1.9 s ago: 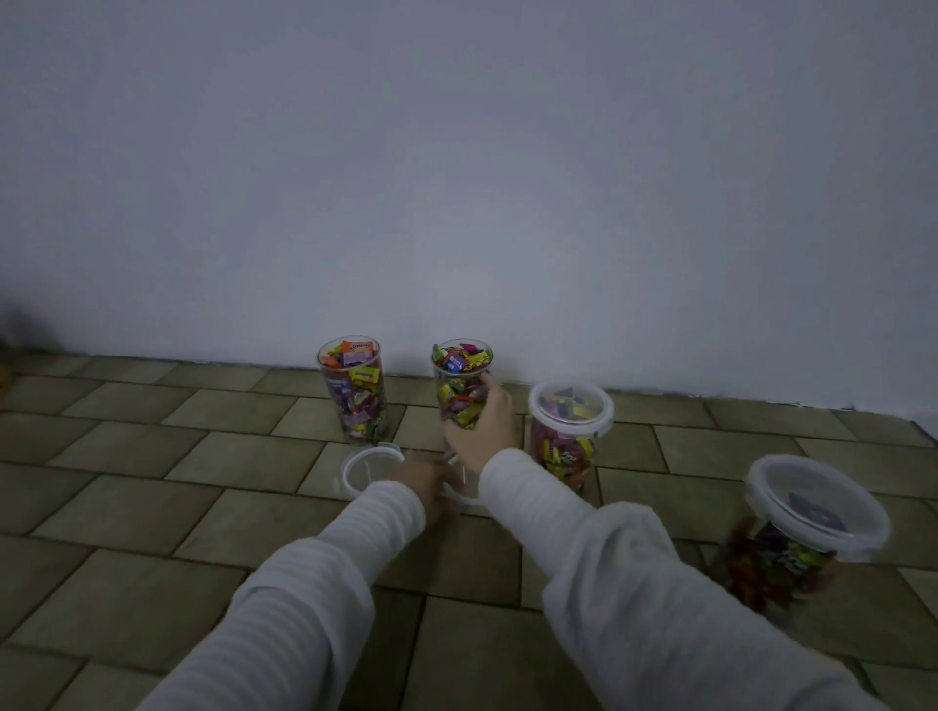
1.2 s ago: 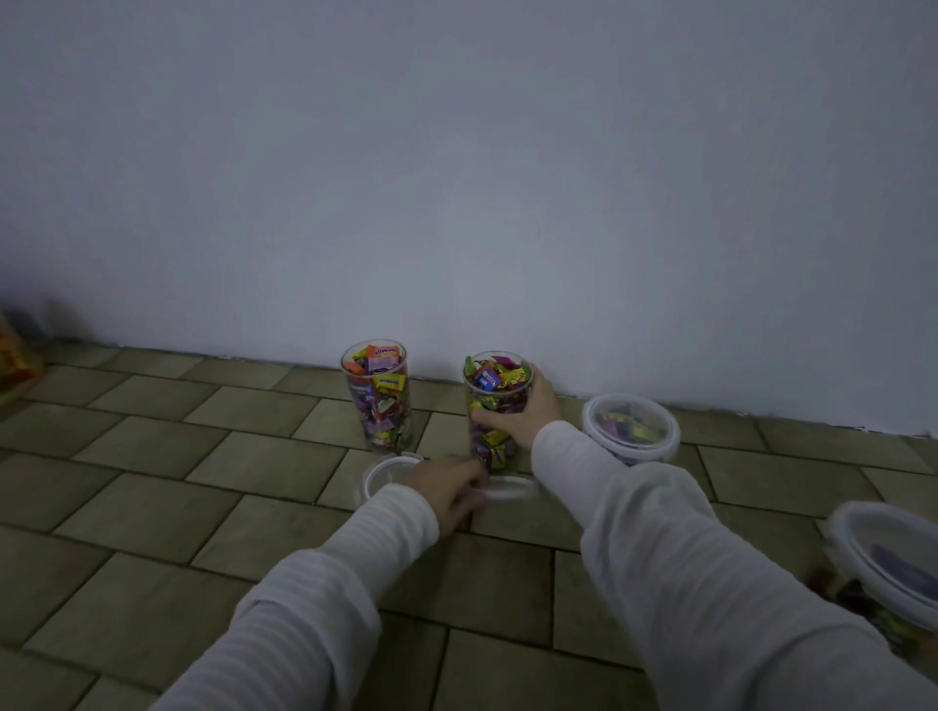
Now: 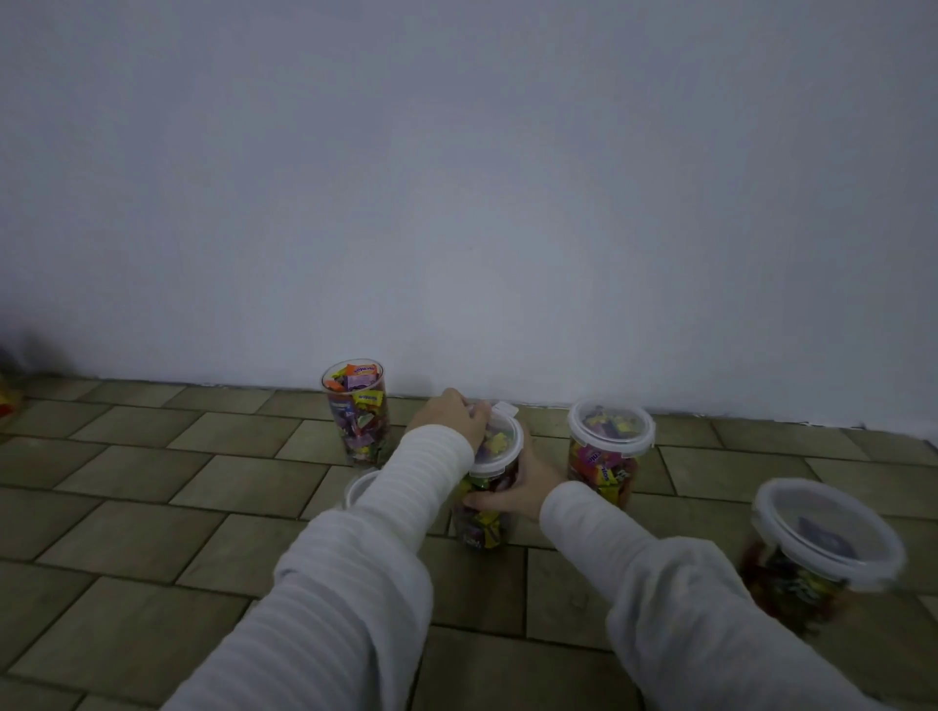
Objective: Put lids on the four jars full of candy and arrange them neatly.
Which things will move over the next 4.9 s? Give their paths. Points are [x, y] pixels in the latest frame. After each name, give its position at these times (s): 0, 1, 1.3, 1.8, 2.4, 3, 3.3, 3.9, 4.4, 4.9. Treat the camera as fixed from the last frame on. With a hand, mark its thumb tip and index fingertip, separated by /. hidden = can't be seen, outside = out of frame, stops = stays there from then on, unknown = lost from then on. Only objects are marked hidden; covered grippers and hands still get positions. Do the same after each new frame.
clear jar of candy: [485, 490] [485, 491] [486, 488] [481, 479] [482, 478] [480, 478] [482, 477] [499, 450] stops
round clear plastic lid: [488, 438] [488, 440] [486, 438] [481, 433] [483, 432] [481, 433] [482, 432] [529, 426] stops
left hand: [479, 399]/[462, 413] [495, 397]/[507, 400] [468, 395]/[480, 392] [456, 405]/[450, 422] [454, 438]/[471, 432] [455, 459]/[466, 429] [459, 461]/[471, 423] [428, 453]/[444, 429] [347, 508]/[354, 494] [385, 509]/[381, 502]
right hand: [463, 500]/[491, 426] [460, 502]/[495, 422] [458, 503]/[493, 427] [456, 497]/[493, 429] [461, 499]/[495, 427] [461, 501]/[494, 425] [463, 500]/[495, 424] [473, 451]/[496, 387] [362, 430]/[380, 393] [353, 428]/[386, 374]

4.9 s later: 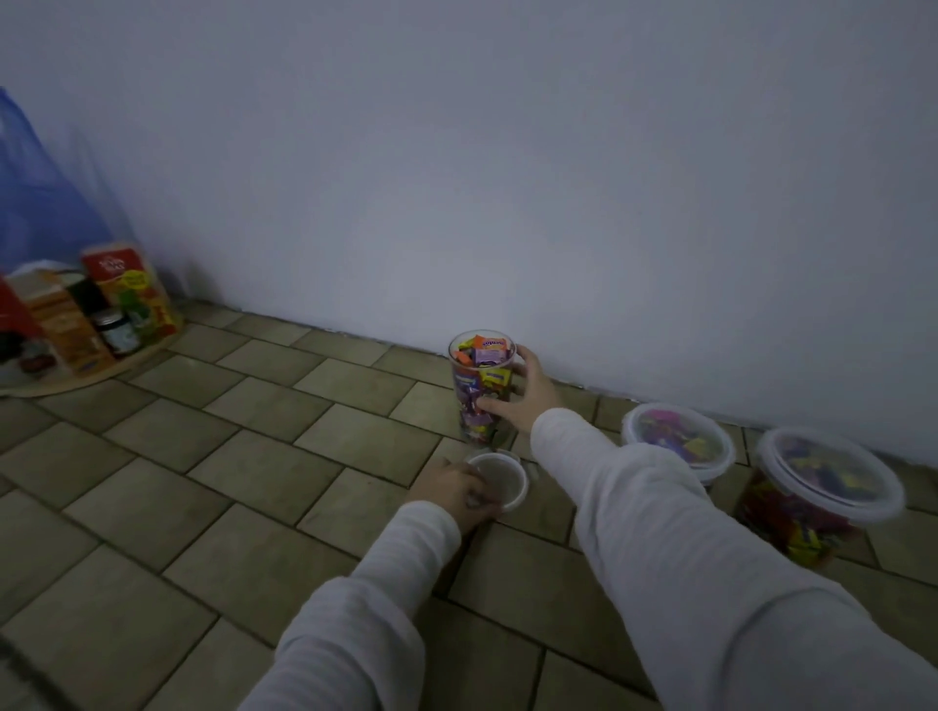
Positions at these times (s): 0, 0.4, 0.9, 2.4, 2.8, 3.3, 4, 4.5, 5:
clear jar of candy: [482, 386] [488, 388] [552, 438] [594, 538] [593, 547] [595, 527] [597, 532] [597, 531] [620, 522]
clear jar of candy: [674, 462] [674, 462] [674, 462] [674, 462] [674, 462] [674, 462] [674, 462] [674, 462] [737, 535]
round clear plastic lid: [679, 440] [679, 440] [679, 440] [679, 440] [679, 440] [679, 440] [679, 440] [679, 440] [740, 461]
round clear plastic lid: [495, 481] [496, 491] [531, 510] [637, 506] [644, 513] [635, 510] [615, 491] [613, 490] [638, 475]
left hand: [500, 500]/[494, 488] [490, 510]/[487, 498] [494, 437]/[501, 452] [657, 460]/[648, 430] [674, 492]/[615, 461] [606, 529]/[608, 476] [588, 526]/[567, 439] [588, 544]/[582, 452] [591, 555]/[632, 465]
right hand: [476, 406]/[514, 351] [471, 402]/[505, 353] [520, 462]/[544, 408] [553, 553]/[611, 458] [552, 552]/[598, 463] [568, 552]/[619, 467] [570, 562]/[623, 473] [592, 588]/[621, 518] [732, 523]/[716, 429]

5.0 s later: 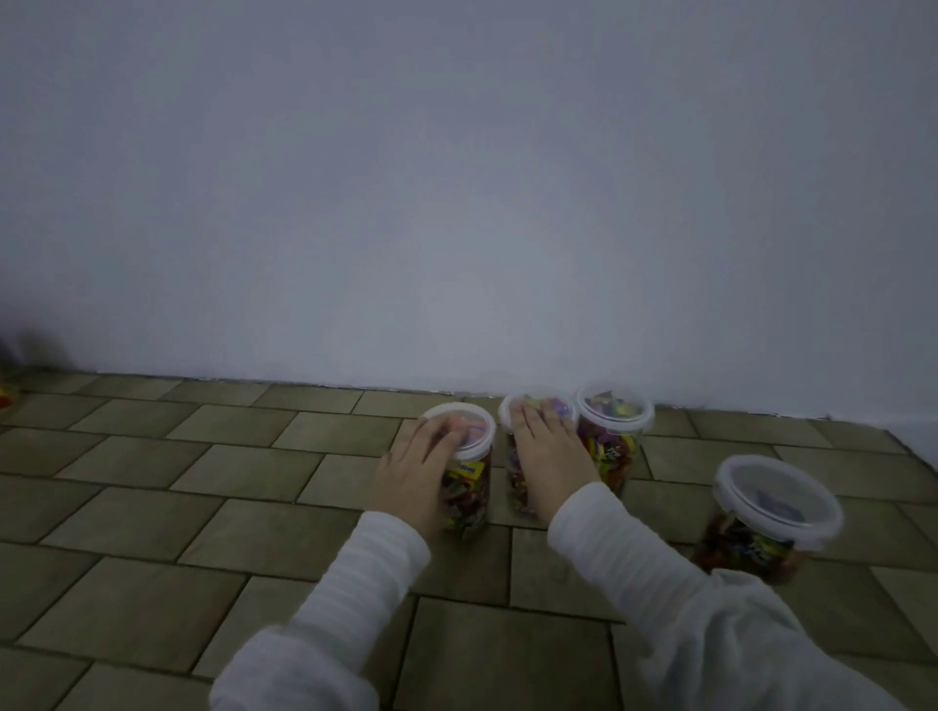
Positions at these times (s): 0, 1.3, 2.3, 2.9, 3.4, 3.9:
clear jar of candy: [462, 475] [497, 367] stops
clear jar of candy: [531, 459] [548, 363] [555, 371] stops
lidded clear jar of candy: [610, 440] [610, 440] [587, 446] [585, 449] [601, 427] [600, 404]
lidded clear jar of candy: [765, 526] [765, 526] [734, 540] [698, 479] [681, 428] [668, 393]
round clear plastic lid: [536, 412] [550, 336] stops
round clear plastic lid: [459, 430] [495, 333] stops
left hand: [445, 508]/[463, 429] [507, 379]/[504, 328] [616, 436]/[631, 388] [617, 449]/[639, 393] [625, 409]/[647, 364] [625, 433]/[646, 383]
right hand: [535, 456]/[516, 391] [531, 355]/[538, 334] [703, 478]/[709, 454] [691, 461]/[688, 404] [689, 434]/[680, 357] [672, 387]/[665, 331]

